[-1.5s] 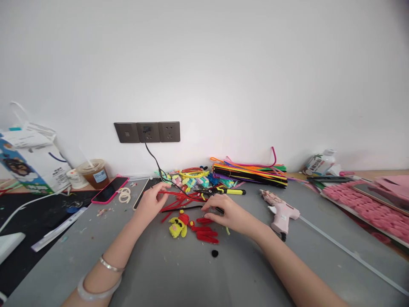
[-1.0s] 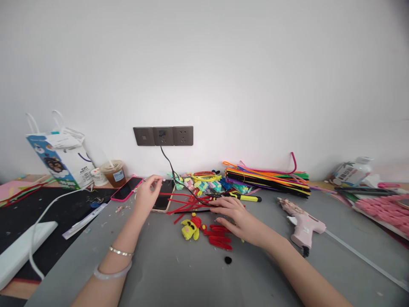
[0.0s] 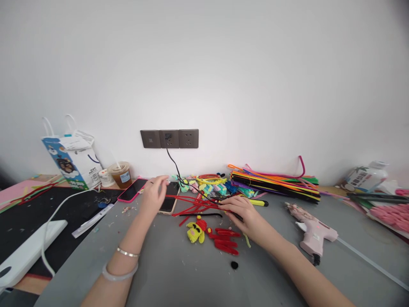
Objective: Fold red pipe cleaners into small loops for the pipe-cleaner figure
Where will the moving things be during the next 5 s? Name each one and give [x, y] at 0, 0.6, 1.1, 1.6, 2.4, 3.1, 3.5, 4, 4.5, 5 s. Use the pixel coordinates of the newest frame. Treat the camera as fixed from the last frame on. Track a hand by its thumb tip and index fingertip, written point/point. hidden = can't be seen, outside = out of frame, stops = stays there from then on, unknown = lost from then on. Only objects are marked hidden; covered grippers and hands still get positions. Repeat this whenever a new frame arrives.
long red pipe cleaner: [192, 208] [192, 208] [192, 208] [200, 205] [154, 145] [262, 208] [263, 209] [294, 212] [280, 208] [272, 220]
small folded red pipe-cleaner loop: [224, 232] [224, 232] [224, 232] [224, 232] [224, 232] [224, 232] [224, 232] [228, 235] [217, 210] [215, 213]
left hand: [163, 183]/[168, 178] [163, 187]/[166, 183] [140, 188]/[137, 180] [190, 204]/[193, 201] [159, 180]/[166, 181] [208, 216]/[212, 213] [215, 220]/[217, 221] [220, 228]/[226, 231] [207, 208]/[209, 210] [210, 209]/[210, 212]
right hand: [227, 210]/[217, 209] [227, 212]/[217, 207] [226, 213]/[216, 208] [228, 209]/[219, 203] [227, 208]/[218, 204] [225, 205]/[219, 213] [227, 203]/[232, 213] [239, 191]/[233, 200] [231, 198]/[229, 202] [222, 211]/[220, 210]

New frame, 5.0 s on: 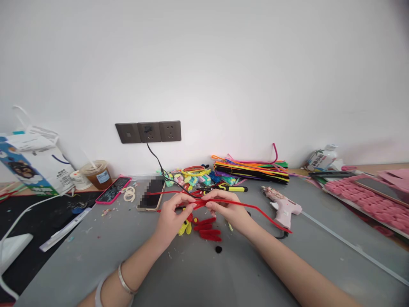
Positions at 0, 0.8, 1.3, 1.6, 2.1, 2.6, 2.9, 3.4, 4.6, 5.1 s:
long red pipe cleaner: [249, 206] [261, 198] [250, 198] [252, 200] [248, 201] [235, 194] [228, 193] [226, 191] [241, 212] [237, 212]
small folded red pipe-cleaner loop: [199, 205] [203, 205] [199, 205] [198, 206] [203, 206] [206, 211] [209, 216] [206, 206] [195, 200] [195, 198]
left hand: [194, 202]/[195, 204] [194, 203]/[196, 206] [195, 206]/[194, 198] [197, 206]/[197, 202] [196, 205]/[197, 206] [198, 208]/[199, 210] [200, 211]/[201, 213] [196, 207]/[195, 204] [200, 208]/[193, 210] [200, 206]/[193, 207]
right hand: [205, 202]/[203, 201] [214, 189]/[217, 194] [205, 200]/[211, 204] [204, 201]/[211, 206] [209, 203]/[211, 205] [215, 208]/[216, 211] [216, 214]/[216, 218] [218, 205]/[219, 210] [200, 214]/[204, 218] [202, 212]/[204, 211]

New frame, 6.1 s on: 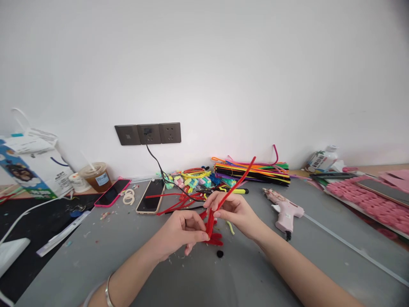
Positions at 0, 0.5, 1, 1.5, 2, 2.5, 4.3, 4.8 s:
long red pipe cleaner: [231, 190] [232, 189] [244, 202] [242, 197] [240, 195] [227, 172] [209, 196] [209, 196]
small folded red pipe-cleaner loop: [209, 225] [204, 213] [200, 210] [198, 208] [200, 210] [205, 215] stops
smartphone in a pale case: [151, 196] [151, 196] [151, 196] [151, 196] [151, 196] [151, 196] [142, 181] [143, 177]
left hand: [213, 236]/[203, 234] [205, 222]/[205, 216] [202, 213]/[202, 210] [199, 211]/[198, 206] [199, 211]/[199, 210] [154, 186]/[151, 183] [143, 184]/[141, 187] unknown
right hand: [212, 213]/[214, 212] [212, 202]/[216, 202] [211, 205]/[216, 205] [209, 206]/[217, 207] [210, 206]/[217, 207] [222, 184]/[218, 188] [149, 181]/[146, 184] [154, 170]/[143, 177]

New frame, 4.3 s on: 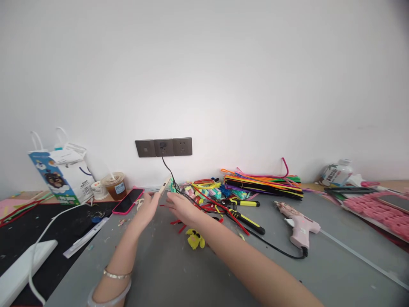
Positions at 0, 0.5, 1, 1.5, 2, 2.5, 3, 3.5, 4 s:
smartphone in a pale case: [162, 189] [164, 186] [161, 190] [164, 202] stops
right hand: [165, 190]/[161, 193] [169, 180]/[158, 186] unknown

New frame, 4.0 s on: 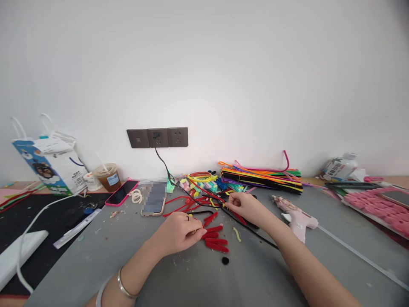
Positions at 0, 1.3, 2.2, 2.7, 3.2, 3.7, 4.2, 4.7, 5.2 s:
long red pipe cleaner: [219, 203] [226, 192] [212, 193] [213, 192] [217, 193] [246, 215] [239, 232] [230, 194] [222, 195]
left hand: [203, 228]/[193, 240] [204, 216]/[202, 223] [211, 223]/[207, 231] [209, 221]/[205, 229] [208, 217]/[200, 225] [204, 208]/[196, 219] [197, 204]/[192, 210] [206, 216]/[199, 221] [208, 221]/[204, 231]
right hand: [225, 204]/[233, 208] [204, 207]/[209, 215] [205, 216]/[207, 220] [205, 213]/[206, 217] [205, 215]/[206, 217] [205, 215]/[209, 222] [204, 219]/[198, 215] [210, 208]/[214, 213] [207, 208]/[210, 215]

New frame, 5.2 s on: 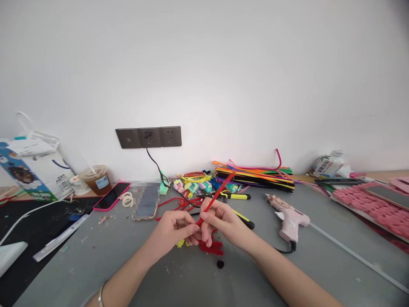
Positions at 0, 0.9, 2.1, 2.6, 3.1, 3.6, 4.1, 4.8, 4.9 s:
long red pipe cleaner: [215, 197] [204, 214] [214, 208] [212, 213] [212, 226] [200, 236] [209, 216] [203, 231] [202, 230]
left hand: [202, 225]/[198, 235] [208, 240]/[205, 247] [203, 226]/[201, 230] [203, 226]/[195, 231] [195, 214]/[187, 222] [191, 208]/[187, 209] [195, 210]/[188, 214] [209, 239]/[204, 246] [209, 238]/[202, 245]
right hand: [200, 212]/[203, 218] [198, 232]/[203, 237] [197, 221]/[201, 221] [198, 218]/[200, 222] [201, 220]/[199, 225] [190, 234]/[190, 223] [200, 217]/[197, 217] [197, 232]/[203, 237] [196, 231]/[202, 236]

